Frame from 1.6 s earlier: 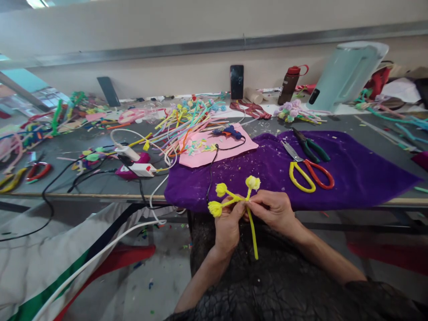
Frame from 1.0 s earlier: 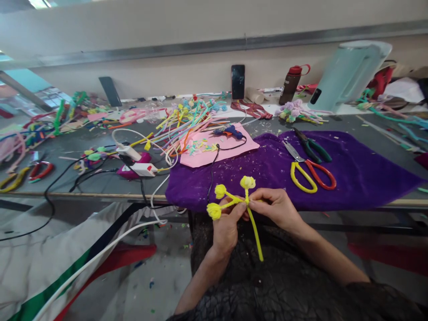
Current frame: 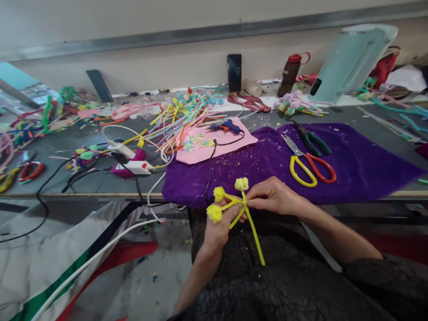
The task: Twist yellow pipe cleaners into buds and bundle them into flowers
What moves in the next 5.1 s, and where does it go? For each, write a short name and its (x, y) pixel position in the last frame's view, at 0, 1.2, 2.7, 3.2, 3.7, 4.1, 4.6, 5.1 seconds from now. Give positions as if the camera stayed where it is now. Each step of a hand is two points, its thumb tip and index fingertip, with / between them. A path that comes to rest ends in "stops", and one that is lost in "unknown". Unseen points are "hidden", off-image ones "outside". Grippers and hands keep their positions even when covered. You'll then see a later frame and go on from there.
yellow pipe cleaner flower bunch: (243, 203) (241, 208) (238, 210) (241, 196) (244, 193) (243, 199) (247, 198) (250, 195)
left hand: (242, 204)/(241, 202) (244, 206)/(242, 205) (239, 205)/(239, 206) (240, 191)/(244, 190) (244, 198)/(243, 193) (245, 199)/(244, 196) (248, 199)/(251, 196) (246, 195)/(245, 193)
right hand: (248, 205)/(244, 207) (249, 208)/(251, 210) (249, 216)/(246, 221) (249, 201)/(246, 201) (249, 198)/(248, 199) (249, 202)/(246, 201) (252, 201)/(249, 196) (255, 195)/(251, 195)

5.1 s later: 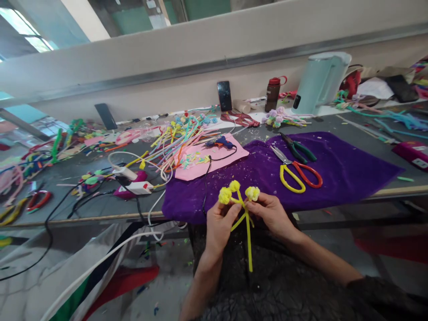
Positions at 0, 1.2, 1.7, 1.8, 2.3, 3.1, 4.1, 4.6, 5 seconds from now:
yellow pipe cleaner flower bunch: (243, 206) (243, 207) (251, 199) (249, 199) (245, 208) (242, 209) (237, 205) (241, 211) (238, 215)
left hand: (240, 206)/(240, 204) (244, 212)/(241, 202) (247, 214)/(246, 203) (243, 211)/(243, 203) (241, 211)/(241, 205) (242, 209)/(243, 204) (233, 202)/(233, 199) (237, 207)/(238, 206) (239, 213)/(239, 211)
right hand: (247, 205)/(245, 205) (246, 211)/(246, 208) (252, 201)/(253, 199) (251, 202)/(252, 200) (248, 207)/(248, 206) (243, 207)/(242, 210) (239, 206)/(240, 205) (240, 208)/(238, 204) (241, 215)/(241, 215)

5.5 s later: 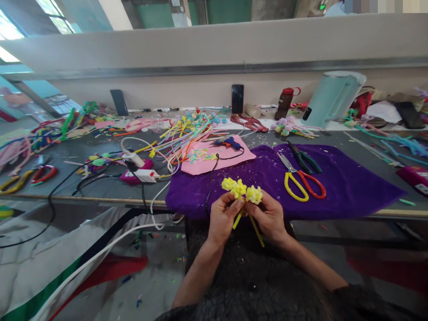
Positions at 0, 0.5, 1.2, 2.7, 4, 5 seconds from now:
yellow pipe cleaner flower bunch: (243, 202) (242, 202) (243, 201) (233, 192) (245, 209) (247, 202)
left hand: (245, 201)/(242, 201) (243, 200)/(242, 200) (242, 200)/(242, 198) (232, 196)/(231, 192) (244, 206)/(241, 204) (247, 201)/(247, 202)
right hand: (248, 205)/(248, 206) (248, 205)/(246, 204) (246, 200)/(247, 203) (256, 207)/(252, 206) (254, 211)/(251, 210) (250, 202)/(251, 207)

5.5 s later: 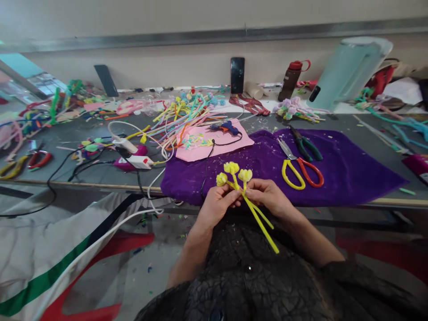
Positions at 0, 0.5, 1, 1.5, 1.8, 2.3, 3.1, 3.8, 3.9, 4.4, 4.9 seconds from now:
left hand: (242, 192)/(243, 193) (241, 190)/(242, 192) (244, 192)/(243, 188) (245, 192)/(243, 188) (244, 193)/(242, 185) (241, 192)/(242, 188) (238, 188)/(239, 188) (226, 185)/(240, 185) (228, 186)/(240, 186) (245, 195)/(245, 189) (240, 191)/(236, 180)

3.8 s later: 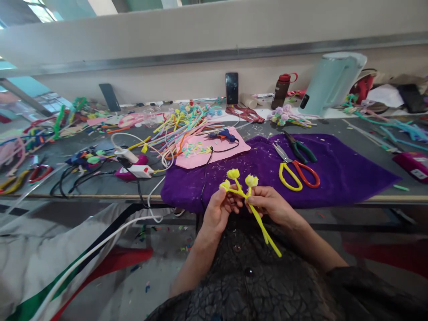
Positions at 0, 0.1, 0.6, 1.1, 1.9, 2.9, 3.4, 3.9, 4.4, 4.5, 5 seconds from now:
yellow pipe cleaner flower bunch: (245, 197) (245, 198) (245, 199) (246, 195) (246, 201) (242, 187) (237, 188) stops
left hand: (225, 188)/(238, 188) (226, 189)/(238, 188) (243, 198)/(243, 192) (239, 194)/(235, 184) (246, 208)/(250, 206) (241, 189)/(241, 192) (237, 189)/(237, 192) (237, 194)/(236, 193) stops
right hand: (247, 201)/(251, 206) (247, 202)/(250, 207) (247, 201)/(248, 207) (249, 198)/(251, 201) (251, 206)/(254, 208) (239, 197)/(243, 200) (239, 193)/(239, 191) (241, 185)/(244, 189) stops

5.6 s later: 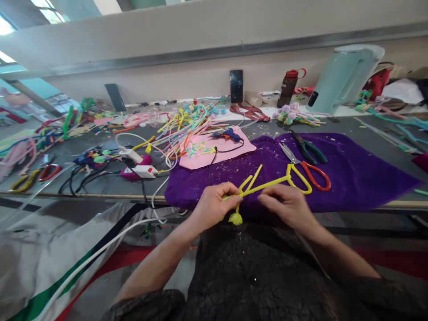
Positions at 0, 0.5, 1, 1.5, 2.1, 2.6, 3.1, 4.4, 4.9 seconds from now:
yellow pipe cleaner flower bunch: (241, 194) (252, 218) (250, 216) (246, 209) (247, 200) (251, 192) (243, 182) (250, 196) (246, 210)
left hand: (241, 199)/(241, 201) (252, 223)/(252, 224) (251, 219)/(250, 221) (248, 212)/(245, 213) (249, 201)/(247, 205) (241, 194)/(247, 196) (242, 189)/(237, 182) (234, 195)/(238, 196) (249, 217)/(248, 218)
right hand: (263, 193)/(265, 198) (264, 213)/(255, 213) (267, 214)/(264, 221) (258, 208)/(257, 212) (251, 199)/(250, 201) (255, 190)/(255, 194) (248, 184)/(247, 186) (254, 195)/(252, 198) (251, 210)/(250, 214)

